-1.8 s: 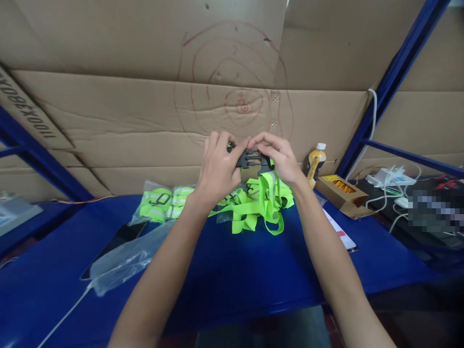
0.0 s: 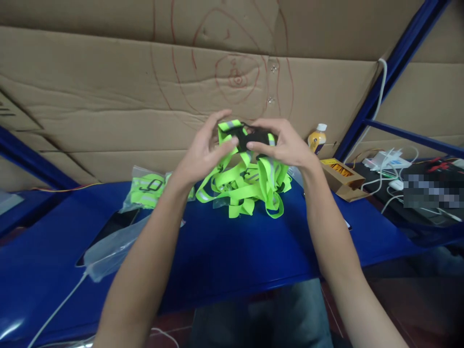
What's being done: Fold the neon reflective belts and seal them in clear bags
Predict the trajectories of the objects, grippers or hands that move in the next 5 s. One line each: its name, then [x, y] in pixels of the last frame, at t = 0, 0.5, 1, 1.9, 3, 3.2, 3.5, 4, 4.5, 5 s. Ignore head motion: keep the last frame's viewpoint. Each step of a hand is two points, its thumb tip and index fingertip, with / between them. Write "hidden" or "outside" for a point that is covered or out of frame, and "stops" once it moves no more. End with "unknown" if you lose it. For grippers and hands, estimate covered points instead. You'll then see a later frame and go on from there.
neon reflective belt: [245, 166] [231, 162] [234, 155] [238, 147] [231, 142] [240, 143] [237, 143] [239, 148] [242, 139] [231, 143]
left hand: [241, 141]/[240, 120] [239, 149]/[232, 132] [244, 138]/[236, 139] [241, 129]/[237, 135] [239, 140]/[227, 127] [249, 146]/[239, 132] [232, 121]/[240, 138] [252, 158]/[241, 137] [210, 111]/[232, 128] [222, 124]/[228, 134]
right hand: [243, 149]/[243, 140] [241, 156]/[236, 120] [254, 140]/[238, 136] [252, 134]/[233, 127] [241, 155]/[233, 128] [247, 158]/[240, 140] [242, 150]/[237, 132] [248, 159]/[239, 116] [246, 151]/[251, 131] [237, 147]/[235, 131]

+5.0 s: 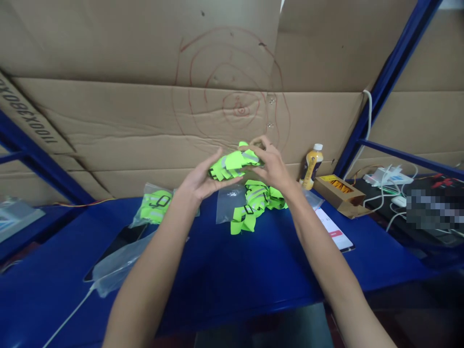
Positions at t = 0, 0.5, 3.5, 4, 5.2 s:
neon reflective belt: [235, 163] [247, 185] [255, 200] [260, 198] [244, 209]
clear zip bag: [122, 266] [122, 266] [161, 242] [178, 219] [214, 218]
left hand: [227, 147]/[232, 155] [253, 196]/[248, 170] [177, 244]/[164, 219] [189, 233]/[169, 195] [243, 220]/[229, 198]
right hand: [239, 167]/[238, 153] [262, 162]/[250, 162] [257, 190]/[262, 180] [263, 187]/[265, 181] [242, 202]/[251, 193]

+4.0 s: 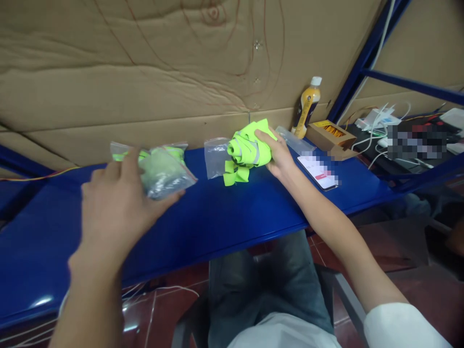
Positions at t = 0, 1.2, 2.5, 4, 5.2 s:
neon reflective belt: [252, 145] [235, 157] [226, 163] [221, 168] [223, 180]
clear zip bag: [161, 174] [201, 165] [198, 166] [208, 167] [216, 178]
left hand: [178, 189]/[140, 148] [235, 171]/[216, 150] [227, 171]/[213, 144] [229, 176]/[213, 153] [223, 177]/[229, 165]
right hand: [255, 130]/[256, 125] [233, 148]/[241, 139] [225, 163]/[222, 140] [224, 180]/[221, 166] [219, 180]/[220, 186]

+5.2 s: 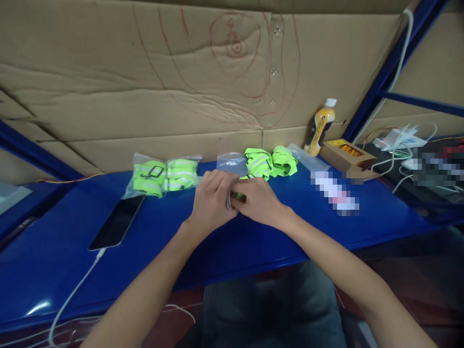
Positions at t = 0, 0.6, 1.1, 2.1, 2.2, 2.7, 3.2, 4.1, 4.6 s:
neon reflective belt: [233, 196] [204, 202] [224, 210] [223, 209] [224, 211] [230, 212] [232, 219] [230, 223] [226, 221]
clear zip bag: [227, 196] [202, 200] [225, 208] [223, 207] [224, 209] [230, 210] [232, 217] [230, 221] [226, 219]
left hand: [233, 193]/[240, 181] [221, 187]/[215, 153] [241, 183]/[243, 169] [220, 168]/[225, 182] [222, 169]/[224, 184] [230, 172]/[228, 184] [238, 176]/[229, 186] [235, 175]/[231, 188] [237, 176]/[235, 181]
right hand: [229, 196]/[229, 202] [226, 205]/[219, 186] [242, 175]/[249, 177] [235, 172]/[244, 175] [231, 178]/[242, 175] [230, 181]/[242, 173] [233, 187]/[242, 182] [231, 188]/[242, 187] [233, 185]/[245, 185]

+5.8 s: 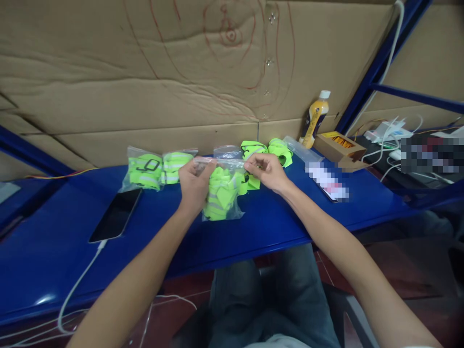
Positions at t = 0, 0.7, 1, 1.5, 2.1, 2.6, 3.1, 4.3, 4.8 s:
neon reflective belt: [222, 193] [197, 154] [203, 161] [197, 151] stops
clear zip bag: [222, 190] [198, 153] [204, 161] [197, 149] stops
neon reflective belt: [252, 159] [252, 159] [252, 159] [250, 167] [255, 137] [249, 166] [239, 159] [242, 159] [245, 163]
left hand: [216, 159]/[214, 164] [209, 150]/[190, 139] [208, 145]/[190, 129] [238, 174]/[240, 173] [224, 157]/[228, 156] [228, 168]/[239, 153] [224, 153]/[223, 164] [225, 157]/[224, 162] [243, 173]/[241, 159]
right hand: [238, 167]/[247, 169] [232, 191]/[234, 172] [230, 190]/[235, 171] [248, 164]/[256, 152] [275, 122]/[259, 137] [256, 139]/[265, 162] [241, 165]/[243, 138] [259, 140]/[262, 144] [253, 147]/[252, 150]

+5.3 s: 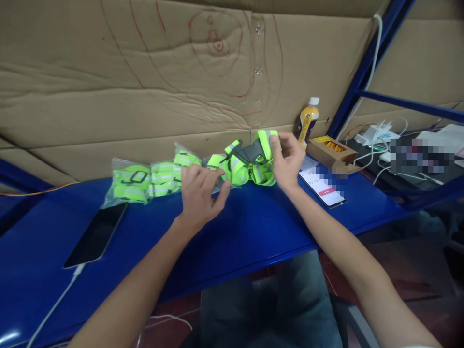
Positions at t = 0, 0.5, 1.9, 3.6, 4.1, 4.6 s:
neon reflective belt: [243, 162] [239, 174] [242, 176] [214, 171] [216, 135] [196, 190]
left hand: [230, 183]/[227, 178] [238, 184]/[231, 172] [223, 182]/[231, 179] [116, 132]/[127, 133] unknown
right hand: [272, 136]/[268, 140] [243, 160]/[240, 162] [239, 181]/[229, 166] [312, 114]/[319, 114] [418, 84]/[420, 85] [302, 91]/[307, 90]

